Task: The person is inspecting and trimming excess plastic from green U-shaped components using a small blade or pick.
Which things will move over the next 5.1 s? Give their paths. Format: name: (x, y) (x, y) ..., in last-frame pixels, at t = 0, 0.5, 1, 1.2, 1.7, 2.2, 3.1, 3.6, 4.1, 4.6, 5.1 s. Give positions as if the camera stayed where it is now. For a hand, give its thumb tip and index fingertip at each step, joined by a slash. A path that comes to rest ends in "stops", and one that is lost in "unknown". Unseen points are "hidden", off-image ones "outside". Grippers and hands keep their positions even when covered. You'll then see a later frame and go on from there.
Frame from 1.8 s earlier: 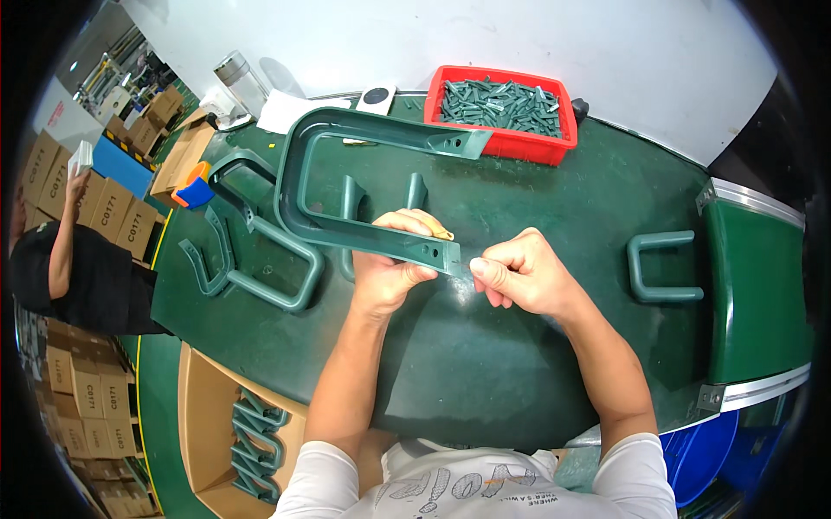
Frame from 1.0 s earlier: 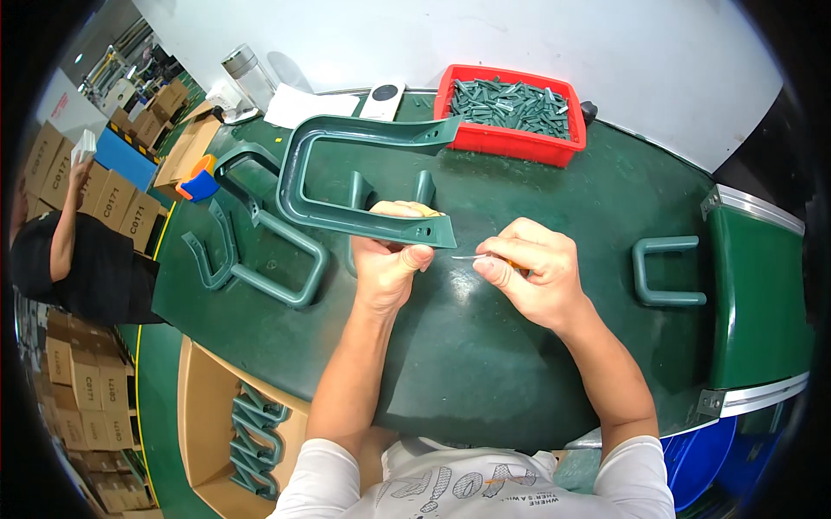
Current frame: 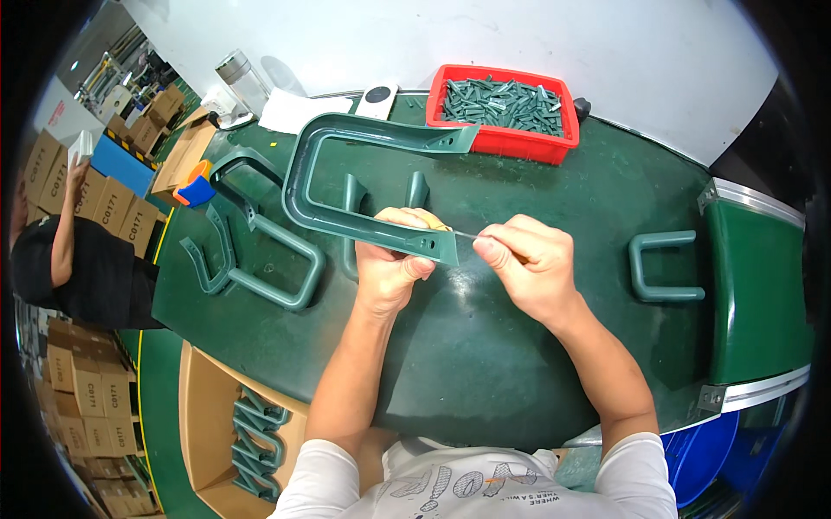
green U-shaped plastic component: (297, 169) (289, 173) (336, 168) (339, 164) (336, 155) (171, 392) (361, 421) (298, 430) stops
green U-shaped plastic component: (636, 269) (636, 269) (636, 269) (636, 269) (636, 269) (636, 269) (636, 269) (636, 269) (672, 277) (682, 270) (598, 152)
yellow and black utility knife: (483, 240) (507, 215) (502, 210) (504, 209) hidden hidden (529, 228) (626, 234) (641, 237) (666, 247) (653, 219)
small wooden-handled tool: (431, 221) (431, 222) (396, 220) (399, 220) (416, 207) (351, 328) (307, 416) hidden hidden hidden hidden
left hand: (433, 266)/(425, 219) (421, 272)/(420, 227) (337, 224)/(386, 208) (336, 224)/(387, 208) (431, 222)/(434, 218) (245, 410)/(252, 414) (323, 431)/(321, 421) (286, 395)/(288, 392) (407, 295)/(415, 295) (518, 227)/(527, 229) (563, 282)/(555, 274)
right hand: (478, 244)/(484, 240) (507, 211)/(507, 215) (503, 216)/(501, 220) (503, 217)/(501, 219) (517, 207)/(513, 214) (520, 202)/(510, 208) (498, 223)/(503, 218) (620, 237)/(634, 230) (635, 242)/(647, 227) (657, 254)/(671, 238) (649, 156)/(655, 135)

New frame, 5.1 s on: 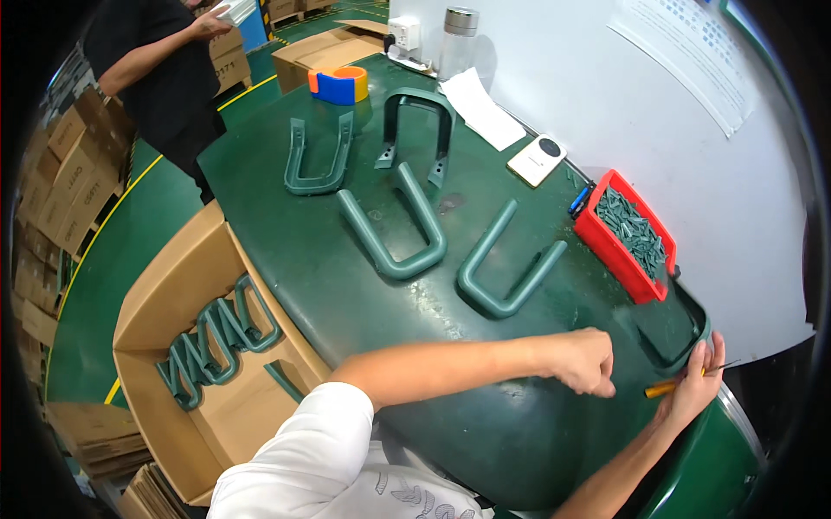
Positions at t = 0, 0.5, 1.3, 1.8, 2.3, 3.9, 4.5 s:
green U-shaped plastic component: (696, 331) (655, 318) (643, 308) (646, 316) (633, 305) (671, 245) (710, 265)
yellow and black utility knife: (675, 384) (631, 358) hidden hidden (662, 380) (641, 365) (653, 381)
left hand: (605, 392)/(596, 382) (587, 239)/(582, 238) (609, 359)/(620, 325) (612, 353)/(638, 333) (590, 225)/(576, 207) (596, 333)/(618, 306) (601, 334)/(620, 309)
right hand: (702, 344)/(712, 332) (630, 320)/(639, 302) (611, 327)/(612, 314) (605, 321)/(601, 323) (673, 370)/(676, 355) (616, 338)/(629, 335) (631, 335)/(635, 337)

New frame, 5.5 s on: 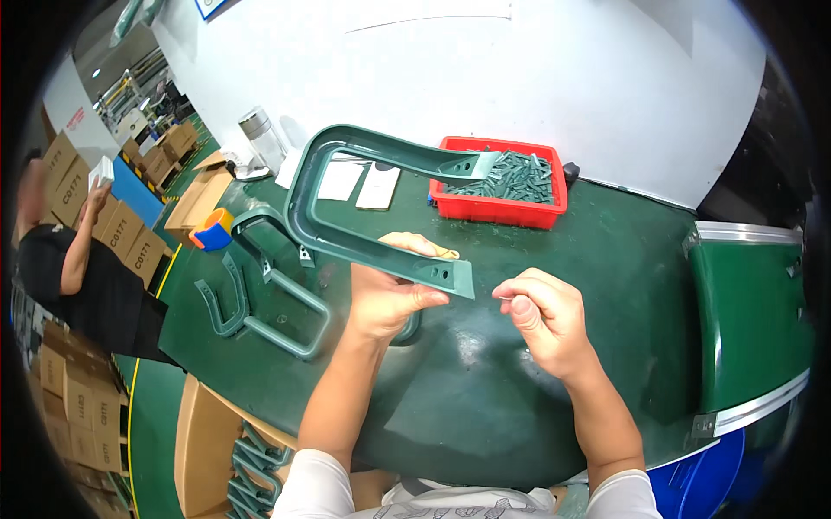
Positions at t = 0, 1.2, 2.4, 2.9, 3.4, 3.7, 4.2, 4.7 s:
green U-shaped plastic component: (305, 184) (346, 192) (360, 184) (339, 183) (335, 181) (331, 175) (332, 182) (340, 184)
yellow and black utility knife: (503, 300) hidden (535, 324) (503, 306) (493, 317) (503, 307) (519, 289) (517, 288)
small wooden-handled tool: (444, 253) (477, 291) (478, 279) (472, 279) (465, 273) hidden hidden hidden
left hand: (448, 303)/(429, 251) (475, 349)/(472, 293) (479, 331)/(472, 276) (465, 334)/(459, 278) (461, 326)/(453, 271) (453, 288)/(435, 245) (466, 296)/(445, 255) (466, 296)/(447, 257)
right hand: (506, 299)/(503, 294) (502, 289)/(505, 291) (530, 286)/(517, 307) (503, 303)/(505, 322) (492, 319)/(496, 331) (463, 352)/(466, 345) (506, 297)/(518, 277) (506, 296)/(520, 277)

